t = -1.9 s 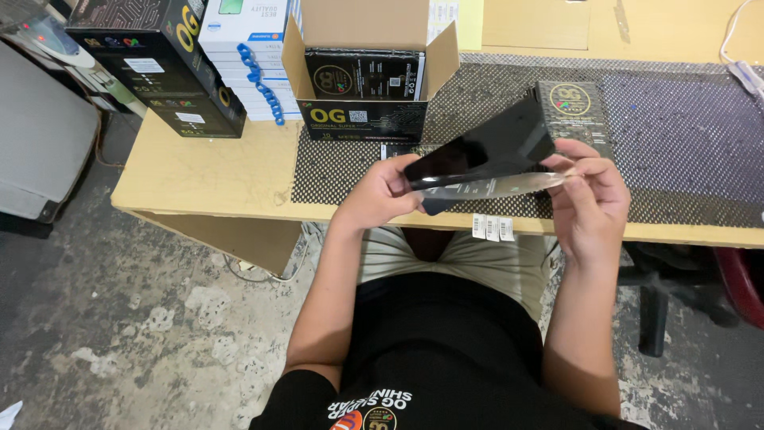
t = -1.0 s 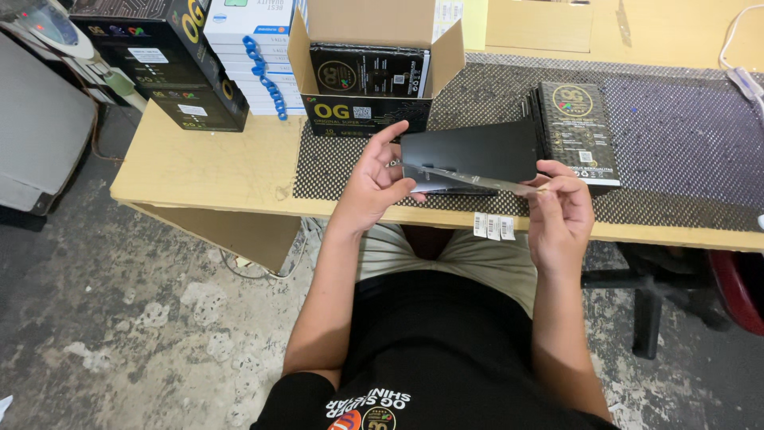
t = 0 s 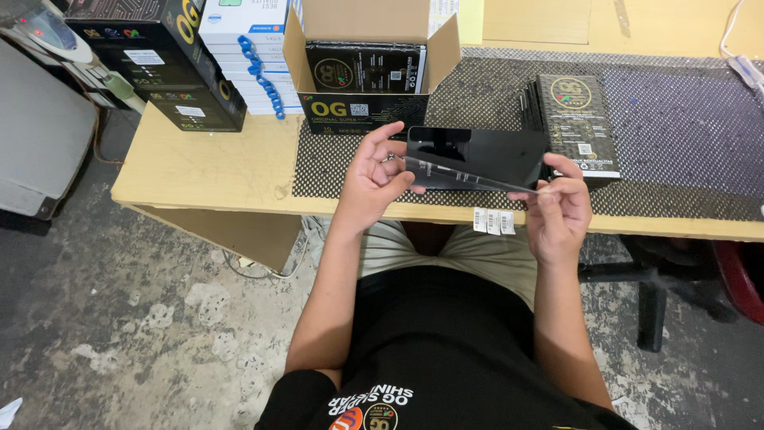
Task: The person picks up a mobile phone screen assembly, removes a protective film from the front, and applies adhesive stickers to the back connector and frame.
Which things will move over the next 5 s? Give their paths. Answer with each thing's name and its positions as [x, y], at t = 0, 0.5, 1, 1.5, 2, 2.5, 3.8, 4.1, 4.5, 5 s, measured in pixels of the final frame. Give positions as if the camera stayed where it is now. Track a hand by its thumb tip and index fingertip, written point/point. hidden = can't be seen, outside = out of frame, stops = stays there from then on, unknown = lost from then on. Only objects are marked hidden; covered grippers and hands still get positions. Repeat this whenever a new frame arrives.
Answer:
clear printed protective film: [470, 178] [472, 191] [478, 192] [476, 191] [474, 194] [469, 194] [460, 193] [461, 191] [462, 179] [469, 168]
right hand: [547, 192]/[547, 194] [545, 194]/[548, 200] [547, 194]/[550, 199] [542, 199]/[548, 201] [543, 202]/[546, 203] [539, 207]/[541, 207] [530, 207]/[533, 206] [529, 206]/[531, 205] [531, 196]/[534, 198] [538, 190]/[542, 191]

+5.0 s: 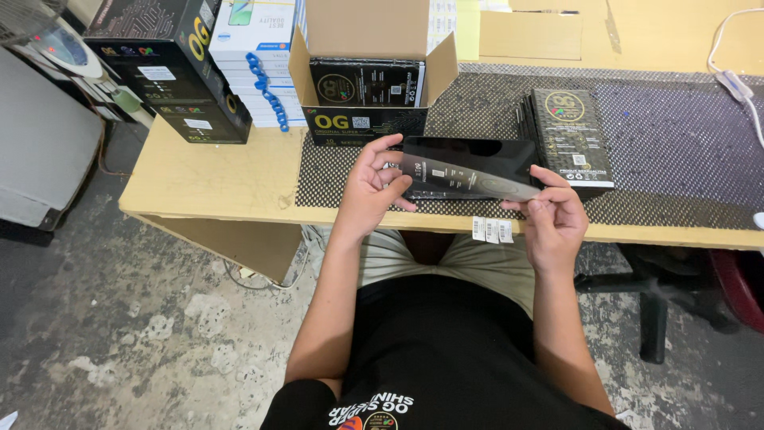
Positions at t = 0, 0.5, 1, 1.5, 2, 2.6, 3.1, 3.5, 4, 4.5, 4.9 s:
phone screen assembly with flex cable: [468, 166] [468, 168] [471, 169] [466, 174] [461, 181] [464, 190] [467, 194] [467, 197] stops
left hand: [408, 179]/[399, 139] [410, 180]/[400, 138] [410, 181]/[402, 138] [408, 184]/[406, 138] [406, 171]/[408, 145] [407, 176]/[409, 154] [412, 179]/[412, 158] stops
right hand: [536, 199]/[540, 200] [539, 199]/[543, 200] [540, 198]/[544, 187] [527, 200]/[531, 189] [523, 204]/[524, 200] [528, 199]/[527, 200] [534, 195]/[534, 197] [541, 193]/[539, 197] [544, 190]/[544, 194] [548, 174]/[543, 174] [550, 159]/[542, 160]

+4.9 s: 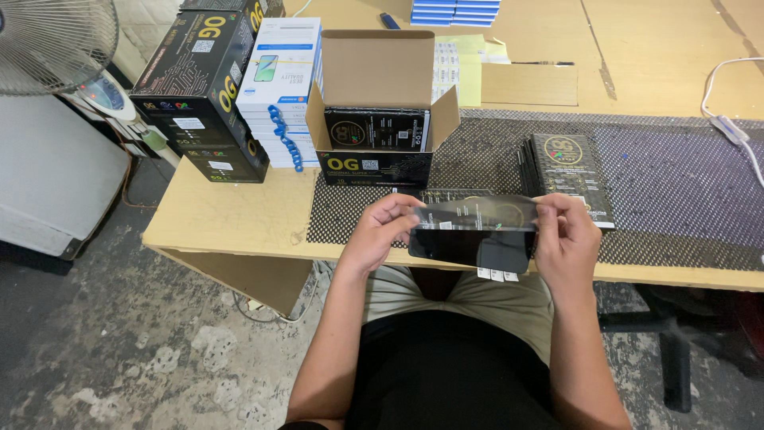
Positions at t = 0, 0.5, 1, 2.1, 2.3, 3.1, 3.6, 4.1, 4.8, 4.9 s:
phone screen assembly with flex cable: [472, 241] [470, 237] [467, 225] [468, 215] [467, 224] [470, 231] [471, 233] [475, 230] [465, 215] [466, 213]
clear printed protective film: [475, 214] [474, 207] [467, 195] [467, 211] [467, 219] [469, 230] [469, 234] [475, 230] [465, 215] [466, 213]
left hand: [417, 219]/[421, 203] [416, 216]/[418, 199] [409, 209]/[410, 194] [408, 204]/[408, 187] [414, 208]/[413, 193] [416, 212]/[416, 197] [416, 212]/[417, 198] [417, 214]/[419, 202] [411, 210]/[410, 194] [412, 208]/[411, 192]
right hand: [550, 201]/[543, 201] [544, 188]/[538, 188] [541, 176]/[534, 176] [541, 215]/[536, 215] [543, 219]/[537, 220] [533, 245]/[529, 247] [530, 255]/[528, 258] [545, 254]/[533, 261] [484, 273]/[484, 225] [437, 282]/[434, 222]

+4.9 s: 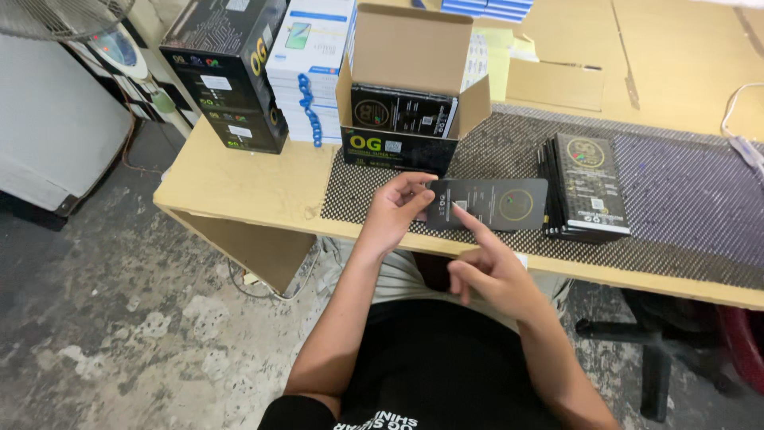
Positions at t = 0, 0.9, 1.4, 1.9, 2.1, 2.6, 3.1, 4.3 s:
phone screen assembly with flex cable: [486, 204] [484, 190] [521, 143] [529, 139] [524, 136] [516, 138] [554, 151] [522, 177]
clear printed protective film: [486, 204] [484, 190] [521, 143] [529, 139] [524, 136] [516, 138] [554, 151] [522, 177]
left hand: [432, 194]/[432, 178] [428, 188]/[428, 172] [476, 206]/[465, 170] [487, 211]/[485, 181] [481, 208]/[479, 180] [476, 206]/[473, 175] [491, 214]/[495, 185] [483, 213]/[486, 184]
right hand: [454, 268]/[456, 209] [568, 269]/[577, 225] [510, 248]/[519, 204] [512, 213]/[529, 188] [505, 214]/[527, 188] [484, 223]/[515, 181] [524, 211]/[528, 201] [515, 234]/[515, 219]

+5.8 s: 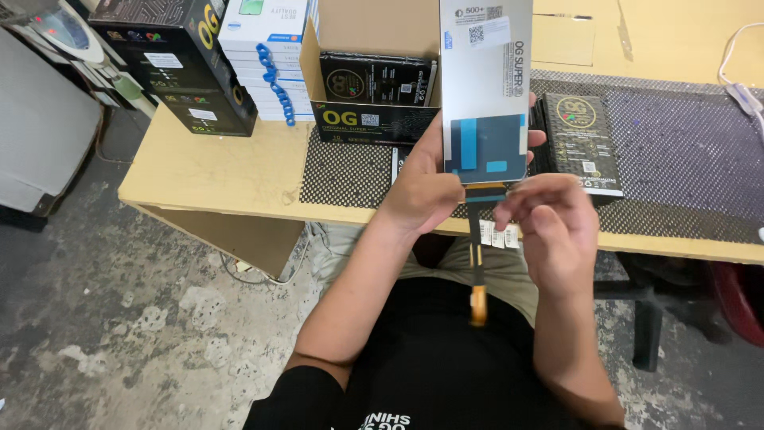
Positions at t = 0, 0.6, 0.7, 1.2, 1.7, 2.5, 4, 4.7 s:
phone screen assembly with flex cable: [485, 81] [501, 94] [500, 95] [514, 87] [513, 90] [496, 99] [510, 69] [505, 59]
left hand: [494, 180]/[506, 95] [476, 173]/[511, 84] [478, 161]/[511, 83] [496, 162]/[516, 77] [501, 176]/[513, 81] [478, 182]/[485, 91] [492, 123]/[510, 35] [491, 101]/[504, 20]
right hand: [535, 205]/[521, 192] [489, 197]/[491, 218] [488, 197]/[488, 211] [487, 201]/[488, 190] [483, 200]/[483, 189] [516, 207]/[492, 219] [478, 219]/[475, 229] [483, 253]/[480, 251]

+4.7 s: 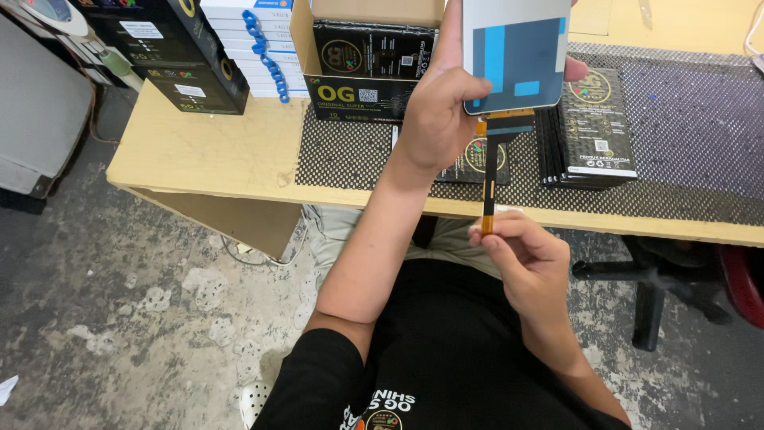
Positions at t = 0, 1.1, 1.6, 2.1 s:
phone screen assembly with flex cable: [516, 24] [520, 48] [519, 54] [528, 103]
left hand: [499, 73]/outside [502, 112]/[522, 17] [498, 114]/[520, 22] [483, 176]/[502, 97]
right hand: [487, 238]/[483, 235] [515, 269]/[533, 257] [514, 280]/[530, 259] [558, 223]/[549, 170]

